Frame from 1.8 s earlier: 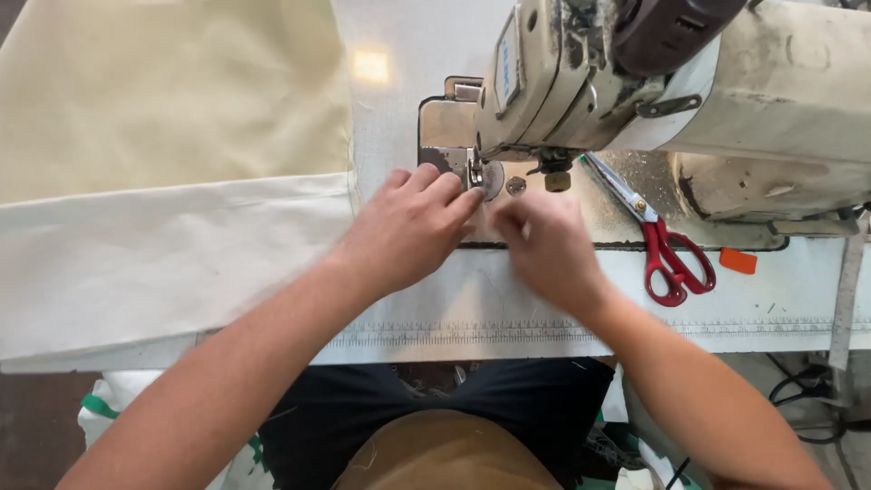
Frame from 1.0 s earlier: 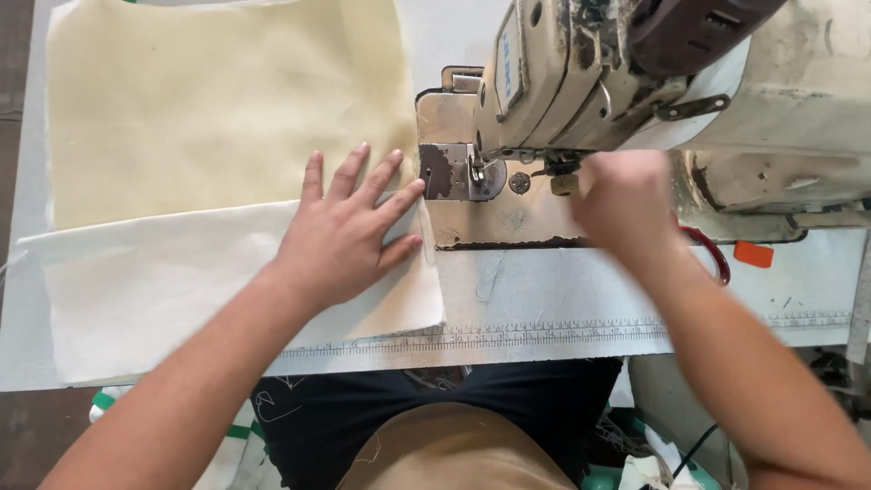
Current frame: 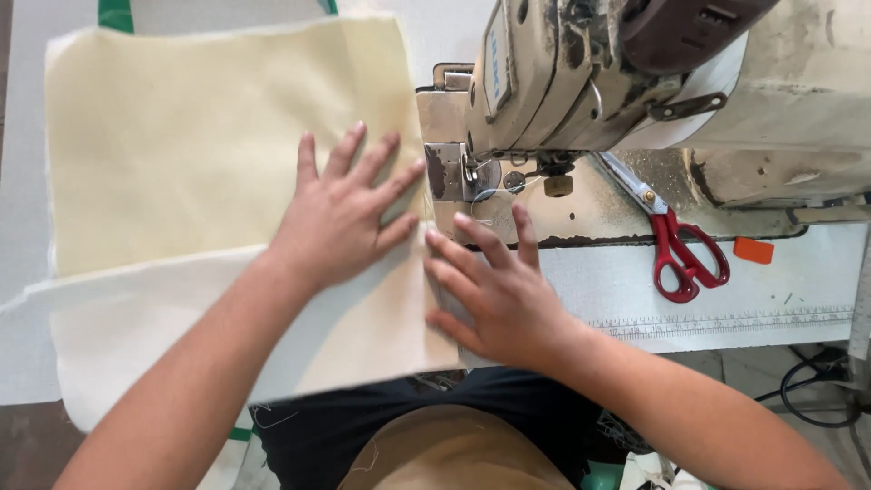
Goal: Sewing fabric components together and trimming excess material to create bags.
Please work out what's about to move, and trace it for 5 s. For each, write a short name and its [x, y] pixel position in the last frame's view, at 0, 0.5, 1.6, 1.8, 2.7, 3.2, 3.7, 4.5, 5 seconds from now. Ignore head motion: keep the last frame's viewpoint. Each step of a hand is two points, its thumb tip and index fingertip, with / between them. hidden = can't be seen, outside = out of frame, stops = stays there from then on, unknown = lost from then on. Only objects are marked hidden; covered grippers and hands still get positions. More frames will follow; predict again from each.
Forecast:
cream and white fabric bag with green handles: [238, 211] [290, 177] [301, 153] [301, 144] [302, 155] [304, 123] [296, 107] [301, 57] [294, 19]
left hand: [419, 218]/[424, 160] [464, 203]/[462, 144] [468, 270]/[475, 222] [466, 266]/[476, 217] [467, 267]/[462, 221] [475, 269]/[465, 188] [474, 250]/[465, 169] [471, 201]/[467, 127] [469, 144]/[466, 69]
right hand: [425, 315]/[431, 267] [460, 294]/[469, 246] [488, 243]/[489, 172] [495, 215]/[496, 160] [496, 351]/[486, 338] [491, 332]/[481, 306] [486, 308]/[474, 286] [499, 242]/[473, 225] [638, 253]/[603, 209]

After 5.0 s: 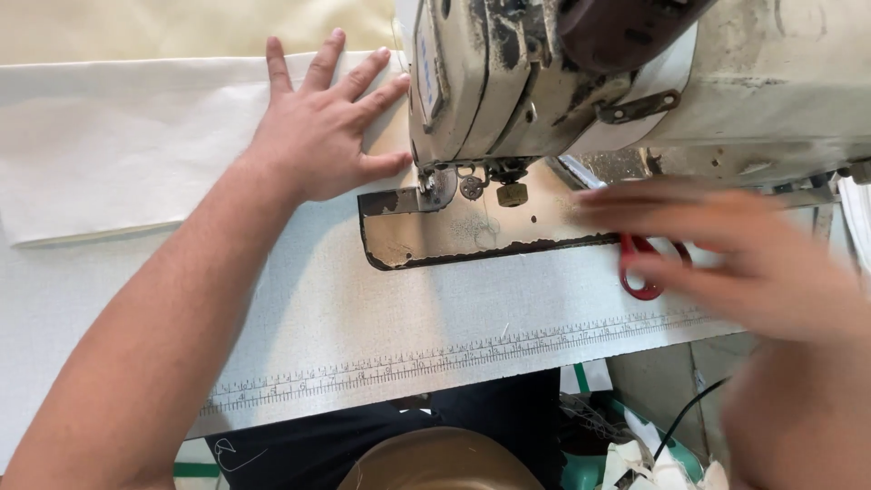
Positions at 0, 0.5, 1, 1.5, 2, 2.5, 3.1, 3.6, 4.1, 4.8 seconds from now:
cream and white fabric bag with green handles: [197, 27] [154, 31] [111, 257] [130, 272] [104, 266] [110, 258] [128, 279] [159, 372] [205, 350] [216, 340]
red-handled scissors: [623, 220] [623, 220] [622, 226] [560, 317] [306, 194] [379, 267] [594, 218] [617, 179] stops
left hand: [419, 156]/[411, 75] [353, 56]/outside [243, 183]/[169, 152] [262, 84]/[267, 83] [273, 69]/[271, 71] unknown

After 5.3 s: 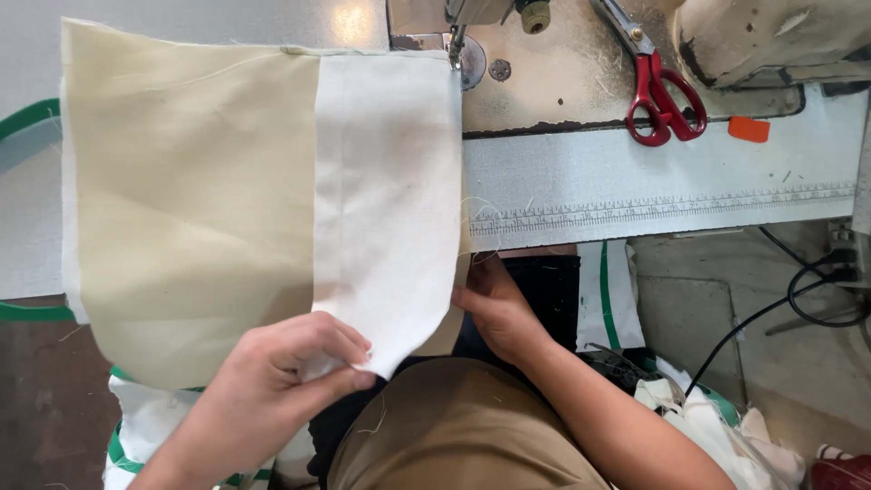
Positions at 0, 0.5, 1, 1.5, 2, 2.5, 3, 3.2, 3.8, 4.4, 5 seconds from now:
cream and white fabric bag with green handles: [261, 204] [269, 208] [273, 231] [324, 206] [286, 244] [263, 241] [264, 218] [267, 221] [272, 210] [272, 229] [271, 206]
left hand: [373, 379]/[358, 378] [420, 415]/[388, 399] [134, 78]/[66, 96] [77, 309]/[91, 312] [148, 336]/[152, 331] [145, 314]/[139, 327] [330, 330]/[330, 341] [340, 331]/[308, 328] [435, 370]/[433, 369] [289, 124]/[248, 74] [331, 110]/[307, 34]
right hand: [450, 289]/[457, 249] [441, 309]/[438, 285] [450, 322]/[449, 291] [438, 329]/[432, 304] [428, 348]/[419, 323] [457, 347]/[445, 325] [450, 333]/[442, 325] [451, 331]/[443, 326] [456, 338]/[442, 331] [455, 338]/[445, 327] [452, 329]/[442, 320]

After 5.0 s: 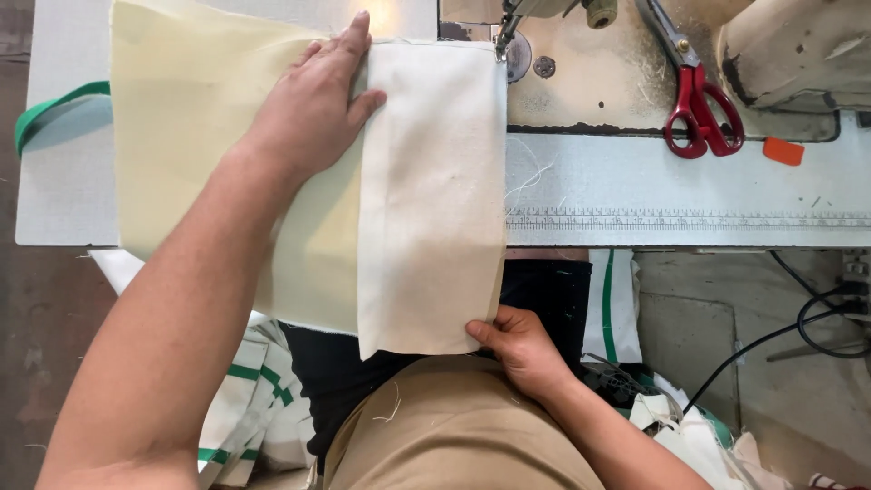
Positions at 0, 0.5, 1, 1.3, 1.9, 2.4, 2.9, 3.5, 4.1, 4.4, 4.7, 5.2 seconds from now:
cream and white fabric bag with green handles: [308, 184] [306, 175] [316, 135] [325, 117] [328, 134] [348, 165] [328, 166] [323, 165] [333, 161] [338, 159] [319, 161] [337, 173]
left hand: [376, 94]/[361, 15] [483, 131]/[480, 85] [491, 142]/[484, 82] [494, 135]/[489, 69] [476, 57]/outside outside [200, 292]/[200, 252] [178, 294]/[132, 256] [450, 306]/[435, 315] [439, 297]/[429, 303] [248, 191]/[229, 175] [188, 288]/[177, 304]
right hand: [470, 326]/[459, 316] [468, 328]/[459, 319] [493, 220]/[502, 165] [489, 205]/[498, 157] [503, 164]/[505, 103] [540, 274]/[510, 268] [506, 266]/[496, 264] [514, 278]/[498, 280] [553, 251]/[488, 277] [531, 262]/[487, 264] [503, 278]/[488, 272] [502, 289]/[499, 264]

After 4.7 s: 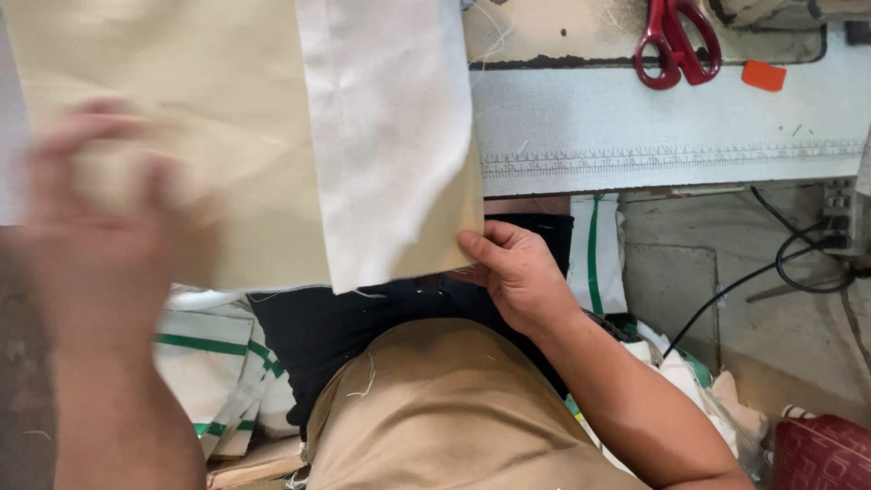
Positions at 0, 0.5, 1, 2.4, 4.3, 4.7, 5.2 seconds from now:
cream and white fabric bag with green handles: [248, 116] [274, 129] [256, 116] [250, 69] [250, 54] [251, 58] [242, 39]
left hand: [154, 151]/[124, 132] [126, 265]/[116, 283] [97, 264]/[89, 256] [467, 158]/[445, 80] unknown
right hand: [464, 235]/[450, 230] [467, 247]/[464, 221] [457, 251]/[454, 226] [489, 219]/[484, 202] [465, 171]/[460, 122] [463, 175]/[462, 127] [463, 175]/[465, 132]

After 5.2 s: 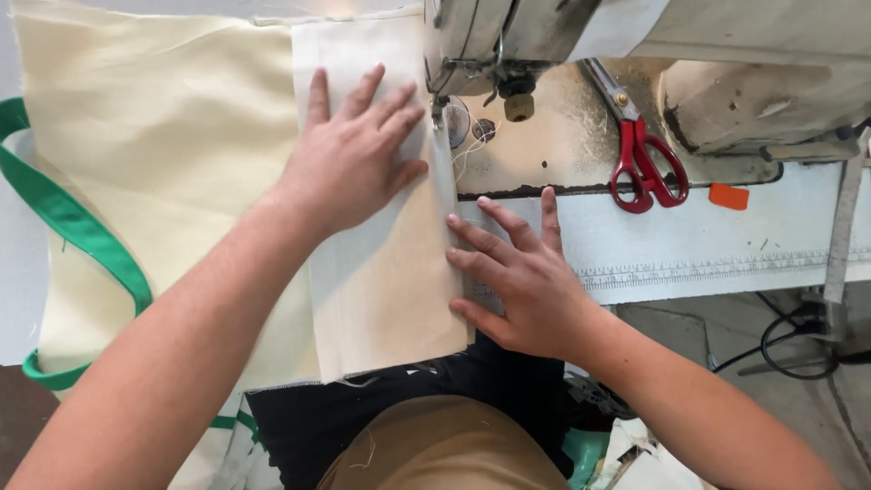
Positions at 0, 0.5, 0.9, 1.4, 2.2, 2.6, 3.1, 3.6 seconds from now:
cream and white fabric bag with green handles: [245, 197] [243, 133] [240, 156] [247, 169] [238, 175] [240, 172] [244, 163] [249, 140]
left hand: [427, 163]/[420, 99] [435, 150]/[421, 65] [427, 241]/[407, 158] [405, 304]/[393, 305] [362, 263]/[370, 258] [378, 281]/[376, 281] [413, 261]/[415, 230] [436, 278]/[429, 188]
right hand: [450, 306]/[451, 264] [437, 271]/[440, 222] [468, 151]/[470, 99] [475, 299]/[467, 288] [475, 296]/[446, 299] [485, 297]/[447, 300] [482, 299]/[460, 300] [475, 288]/[443, 267]

